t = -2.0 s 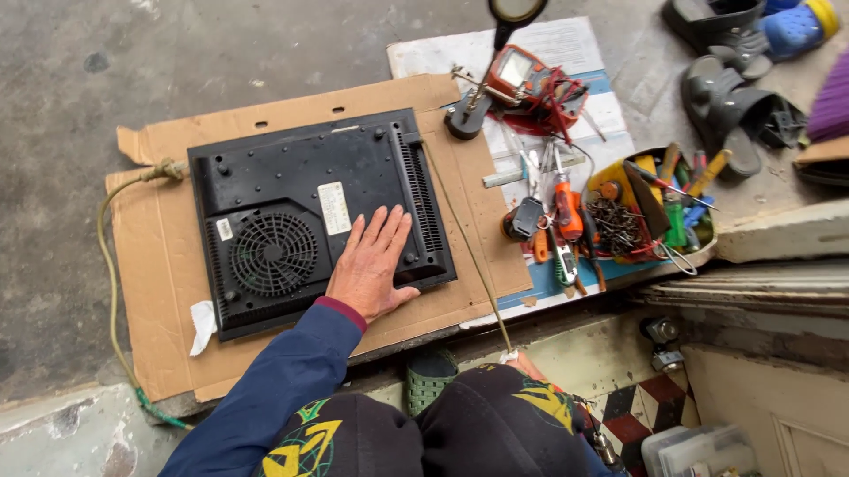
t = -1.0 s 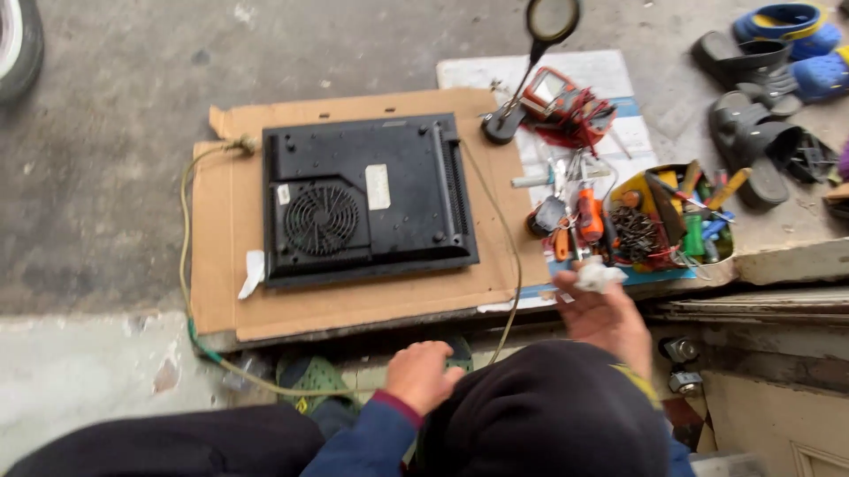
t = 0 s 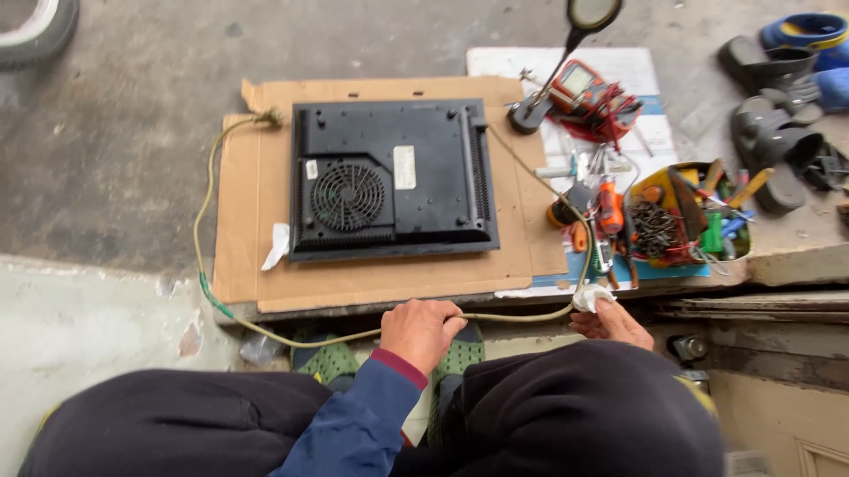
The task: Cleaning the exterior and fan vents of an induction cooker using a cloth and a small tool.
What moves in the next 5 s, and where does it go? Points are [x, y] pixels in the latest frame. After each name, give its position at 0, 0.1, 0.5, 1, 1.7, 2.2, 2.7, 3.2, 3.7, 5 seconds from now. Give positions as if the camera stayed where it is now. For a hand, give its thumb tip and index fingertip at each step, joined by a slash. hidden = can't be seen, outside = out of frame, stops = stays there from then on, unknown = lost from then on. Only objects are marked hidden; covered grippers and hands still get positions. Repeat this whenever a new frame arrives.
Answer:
olive power cord with green tape: [365, 334] [376, 329] [552, 271] [551, 279] [520, 281] [512, 280] [507, 268] [504, 265] [503, 269] [506, 250]
stained white cleaning cloth: [592, 297] [607, 294] [578, 286] [564, 283] [554, 291] [533, 280] [538, 283] [541, 284] [541, 300] [544, 262]
left hand: [453, 318]/[455, 326] [476, 304]/[467, 316] [538, 284]/[528, 302] [544, 292]/[536, 306] [553, 284]/[532, 280] [525, 289]/[523, 286] [526, 276]/[526, 277] [522, 271]/[521, 273] [514, 281]/[516, 281] [537, 251]/[518, 256]
right hand: [600, 306]/[593, 301] [613, 299]/[604, 296] [589, 296]/[569, 280] [573, 287]/[560, 280] [559, 293]/[552, 285] [573, 294]/[573, 283] [559, 297]/[564, 283] [565, 305]/[575, 281] [585, 292]/[522, 299] [544, 275]/[547, 272]

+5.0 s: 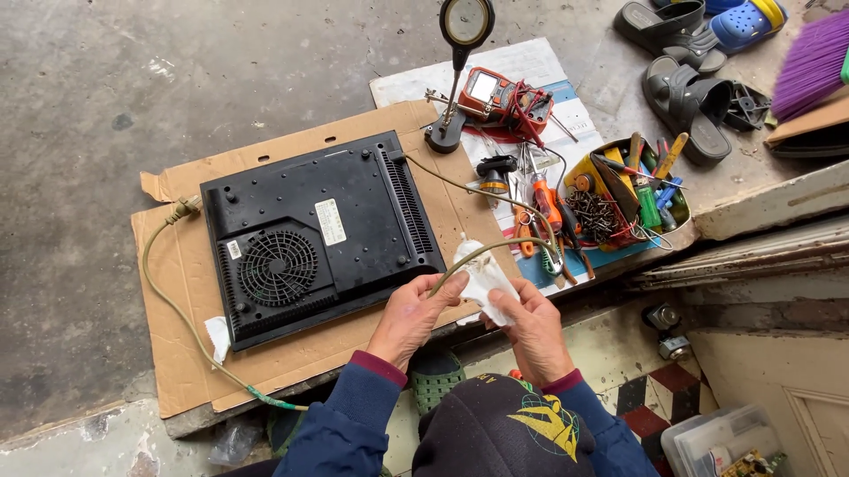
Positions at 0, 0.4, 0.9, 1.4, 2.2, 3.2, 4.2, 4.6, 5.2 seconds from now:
olive power cord with green tape: [439, 284] [438, 286] [445, 302] [470, 292] [440, 332] [416, 299] [446, 276] [421, 292] [452, 250]
stained white cleaning cloth: [486, 281] [475, 300] [478, 312] [521, 297] [545, 262] [499, 218] [471, 198] [486, 180] [486, 185]
left hand: [470, 276]/[460, 280] [462, 298]/[463, 285] [450, 303]/[472, 310] [461, 301]/[471, 285] [415, 293]/[429, 284] [400, 321]/[405, 307] [443, 302]/[438, 317] [408, 325]/[416, 322] [443, 273]/[446, 281]
right hand: [489, 293]/[494, 287] [491, 300]/[489, 290] [503, 277]/[473, 289] [523, 301]/[528, 290] [553, 253]/[536, 255] [509, 212]/[485, 213] [490, 179]/[458, 204] [503, 147]/[478, 169] [505, 161]/[474, 179]

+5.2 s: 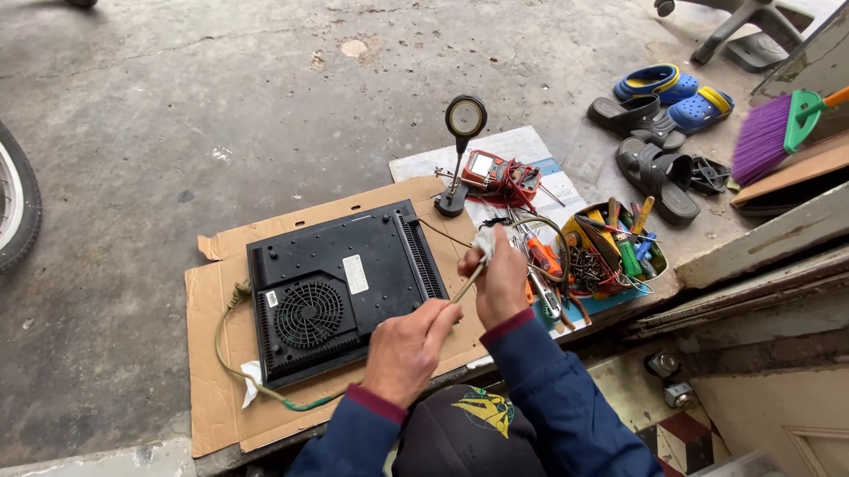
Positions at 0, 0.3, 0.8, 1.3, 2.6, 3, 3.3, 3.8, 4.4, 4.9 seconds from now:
olive power cord with green tape: [459, 295] [413, 352] [371, 364] [347, 355] [411, 392] [402, 401] [410, 407] [416, 413] [442, 417] [451, 413]
stained white cleaning cloth: [486, 244] [515, 237] [525, 248] [529, 252] [447, 312] [437, 300] [454, 307] [471, 322] [450, 326] [447, 332]
left hand: [452, 312]/[455, 321] [397, 376]/[388, 386] [336, 397]/[335, 399] [274, 405]/[269, 400] [408, 402]/[404, 412] [399, 416]/[394, 427] [406, 417]/[403, 434] [413, 426]/[407, 439] [436, 428]/[427, 450] [447, 424]/[435, 444]
right hand: [500, 225]/[475, 239] [523, 225]/[515, 241] [532, 234]/[531, 245] [542, 238]/[529, 239] [450, 293]/[442, 310] [437, 281]/[437, 296] [475, 266]/[448, 287] [485, 305]/[464, 303] [449, 326]/[450, 340] [449, 314]/[458, 342]

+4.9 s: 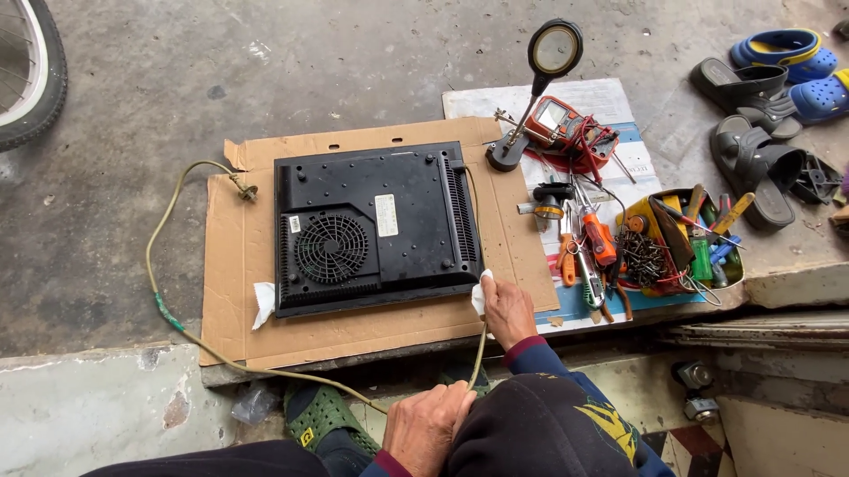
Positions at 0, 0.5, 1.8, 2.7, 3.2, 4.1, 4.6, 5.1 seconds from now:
olive power cord with green tape: [472, 380] [475, 380] [475, 381] [474, 379] [473, 381] [476, 376] [491, 355] [452, 353]
stained white cleaning cloth: [482, 294] [495, 287] [486, 295] [487, 299] [478, 292] [481, 230] [477, 182] [513, 166]
right hand: [488, 276]/[490, 306] [494, 269]/[510, 281] [492, 296]/[497, 294] [493, 300]/[484, 287] [483, 277]/[483, 282] [482, 214]/[484, 218] [472, 171]/[473, 165] [520, 145]/[523, 137]

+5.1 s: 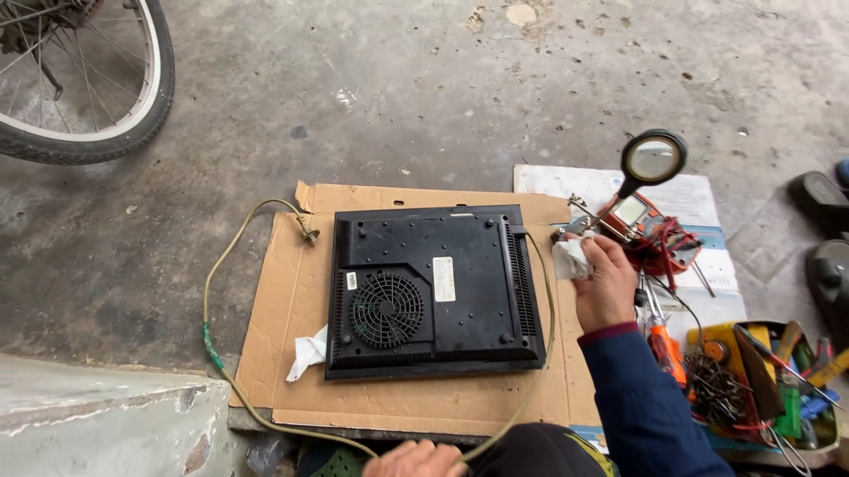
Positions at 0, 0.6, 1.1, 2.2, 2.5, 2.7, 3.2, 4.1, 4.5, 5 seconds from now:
black induction cooker: [432, 290] [432, 290] [432, 268] [447, 261] [448, 261] [451, 260] [451, 258] [447, 255] stops
olive power cord with green tape: [478, 449] [326, 255] [337, 286] [366, 308] [370, 312] [372, 313] [373, 315] [369, 310] stops
stained white cleaning cloth: [570, 258] [538, 380] [547, 316] [582, 277] [572, 271] [560, 280] [462, 346] [458, 368] [505, 333] [549, 280]
left hand: [458, 468]/[453, 456] [327, 262]/[319, 275] [345, 296]/[345, 309] [376, 323]/[369, 328] [380, 325]/[374, 328] [381, 324]/[376, 327] [380, 324]/[384, 327] [377, 321]/[373, 322] [377, 324]/[372, 325] [374, 327]/[370, 329]
right hand: [582, 239]/[586, 231] [550, 366]/[556, 361] [552, 296]/[561, 294] [594, 277]/[591, 269] [576, 278]/[575, 274] [561, 294]/[558, 286] [464, 364]/[463, 348] [460, 381]/[459, 359] [508, 349]/[512, 338] [551, 289]/[557, 284]

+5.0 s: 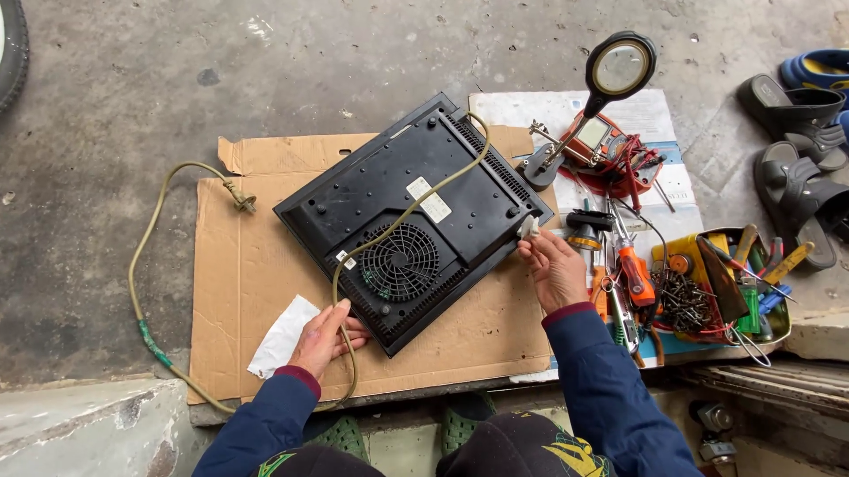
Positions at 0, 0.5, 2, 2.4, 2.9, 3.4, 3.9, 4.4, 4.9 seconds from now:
olive power cord with green tape: [334, 289] [336, 289] [341, 293] [343, 295] [349, 292] stops
stained white cleaning cloth: [528, 228] [539, 221] [484, 264] [403, 338] [460, 287] [445, 323] [435, 310] [413, 306] [509, 271]
left hand: [347, 302]/[342, 304] [350, 302]/[352, 303] [354, 305]/[356, 305] [355, 302]/[349, 303] [357, 302]/[363, 301] [359, 302]/[366, 300] [357, 302]/[362, 299] [361, 299]/[364, 298] [358, 300]/[372, 306]
right hand: [532, 237]/[536, 230] [543, 223]/[546, 218] [491, 279]/[486, 277] [411, 355]/[408, 357] [465, 296]/[464, 297] [449, 328]/[450, 328] [434, 327]/[432, 329] [423, 323]/[414, 318] [520, 277]/[518, 275]

